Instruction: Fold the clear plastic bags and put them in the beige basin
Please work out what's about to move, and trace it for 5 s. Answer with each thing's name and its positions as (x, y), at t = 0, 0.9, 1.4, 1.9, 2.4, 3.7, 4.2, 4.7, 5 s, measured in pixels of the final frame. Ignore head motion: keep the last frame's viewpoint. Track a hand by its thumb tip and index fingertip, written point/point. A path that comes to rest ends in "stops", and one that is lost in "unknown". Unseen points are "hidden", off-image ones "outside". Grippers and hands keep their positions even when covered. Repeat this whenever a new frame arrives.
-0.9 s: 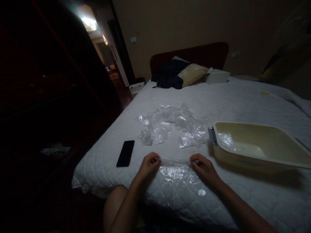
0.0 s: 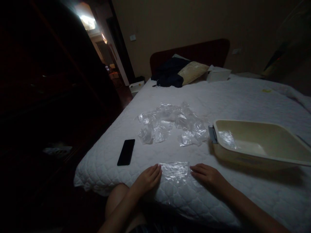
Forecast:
clear plastic bag: (176, 175) (173, 176) (177, 174) (177, 173) (175, 173) (179, 162) stops
left hand: (156, 177)/(162, 173) (157, 179)/(164, 173) (156, 179)/(163, 173) (156, 178)/(163, 173) (156, 177)/(161, 171) (165, 157)/(163, 154) (167, 151)/(165, 151) (169, 155)/(164, 149) (169, 156)/(164, 150)
right hand: (197, 176)/(190, 174) (182, 159)/(180, 159) (199, 160)/(196, 158) (194, 159)/(191, 159) (196, 160)/(194, 158) (191, 153)/(193, 154) (193, 157)/(194, 156) (192, 155)/(194, 153) (193, 158)/(193, 156)

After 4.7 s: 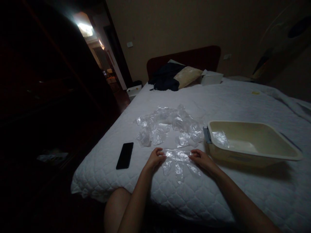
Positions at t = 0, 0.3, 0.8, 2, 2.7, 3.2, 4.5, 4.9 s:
clear plastic bag: (178, 163) (178, 163) (177, 162) (178, 167) (181, 172) (182, 172) (180, 172) (179, 171)
left hand: (167, 156)/(162, 150) (167, 157)/(162, 152) (167, 154)/(164, 152) (166, 161)/(166, 158) (165, 173)/(169, 171) (167, 180)/(172, 168) (172, 187)/(174, 170) (167, 175)/(169, 165)
right hand: (189, 156)/(191, 154) (190, 158)/(190, 156) (190, 158)/(190, 155) (194, 160)/(193, 160) (201, 171)/(196, 172) (202, 175)/(196, 175) (201, 159)/(196, 158) (201, 161)/(197, 159)

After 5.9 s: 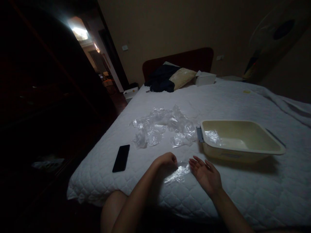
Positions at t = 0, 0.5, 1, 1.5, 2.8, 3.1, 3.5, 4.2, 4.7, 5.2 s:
clear plastic bag: (177, 173) (168, 162) (168, 160) (169, 163) (170, 166) (170, 165) (172, 166) (172, 169) stops
left hand: (176, 169)/(175, 167) (167, 159)/(163, 160) (165, 159)/(163, 159) (168, 159)/(165, 160) (169, 162)/(168, 159) (168, 161)/(167, 156) (169, 163)/(166, 157) (167, 162)/(164, 155) (172, 166)/(172, 164) (172, 164)/(170, 164)
right hand: (204, 160)/(196, 157) (186, 158)/(185, 157) (175, 154)/(172, 154) (176, 159)/(174, 154) (174, 162)/(173, 158) (173, 163)/(172, 157) (175, 163)/(174, 158) (177, 163)/(177, 163) (178, 161)/(179, 158) (177, 163)/(177, 160)

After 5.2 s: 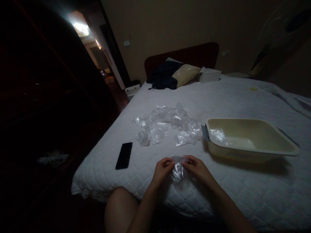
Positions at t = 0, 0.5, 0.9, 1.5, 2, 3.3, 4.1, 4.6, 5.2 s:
clear plastic bag: (178, 170) (189, 166) (229, 135) (223, 132) (217, 136) (215, 137) (219, 136) stops
clear plastic bag: (182, 138) (182, 138) (182, 138) (182, 138) (182, 138) (182, 138) (182, 138) (181, 140) (175, 151)
left hand: (176, 163)/(174, 163) (180, 159)/(181, 163) (195, 154)/(195, 150) (193, 153)/(195, 152) (192, 153)/(195, 152) (192, 153)/(195, 153) (185, 152)/(188, 151) (162, 151)/(164, 151) (164, 151)/(164, 149)
right hand: (182, 162)/(182, 159) (193, 157)/(194, 157) (235, 131)/(233, 131) (228, 126)/(232, 128) (216, 131)/(220, 127) (216, 142)/(209, 135) (191, 132)/(188, 129) (182, 147)/(179, 146) (179, 144)/(178, 146)

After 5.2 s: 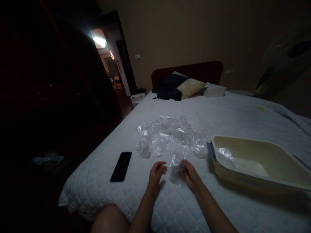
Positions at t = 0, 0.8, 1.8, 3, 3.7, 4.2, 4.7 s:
clear plastic bag: (176, 168) (172, 173) (173, 172) (175, 185) (176, 185) (177, 182) (173, 184)
left hand: (164, 166)/(165, 164) (164, 165)/(165, 169) (163, 166)/(162, 169) (150, 169)/(158, 190) (162, 185)/(161, 189) (166, 190)/(163, 186) (160, 181)/(158, 182)
right hand: (181, 161)/(180, 163) (179, 164)/(179, 166) (181, 164)/(179, 164) (185, 163)/(184, 159) (192, 179)/(192, 172) (188, 185)/(188, 175) (187, 189)/(186, 176)

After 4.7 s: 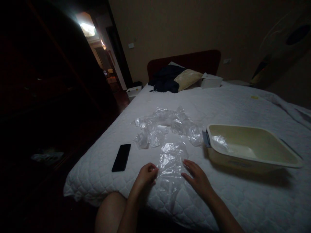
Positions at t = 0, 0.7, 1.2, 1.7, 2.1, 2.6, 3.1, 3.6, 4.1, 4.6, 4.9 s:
left hand: (159, 168)/(157, 169) (152, 172)/(152, 170) (152, 170)/(152, 167) (151, 167)/(153, 164) (155, 166)/(154, 164) (162, 169)/(159, 172) (163, 180)/(159, 189) (159, 167)/(162, 163) (160, 169)/(162, 166) (159, 167)/(159, 172) (157, 158)/(157, 159)
right hand: (184, 174)/(183, 162) (186, 169)/(183, 164) (158, 178)/(157, 174) (153, 179)/(154, 174) (166, 166)/(163, 161) (172, 165)/(171, 159) (171, 168)/(170, 162) (170, 170)/(169, 163) (168, 169)/(169, 163) (169, 169)/(168, 169) (187, 151)/(186, 150)

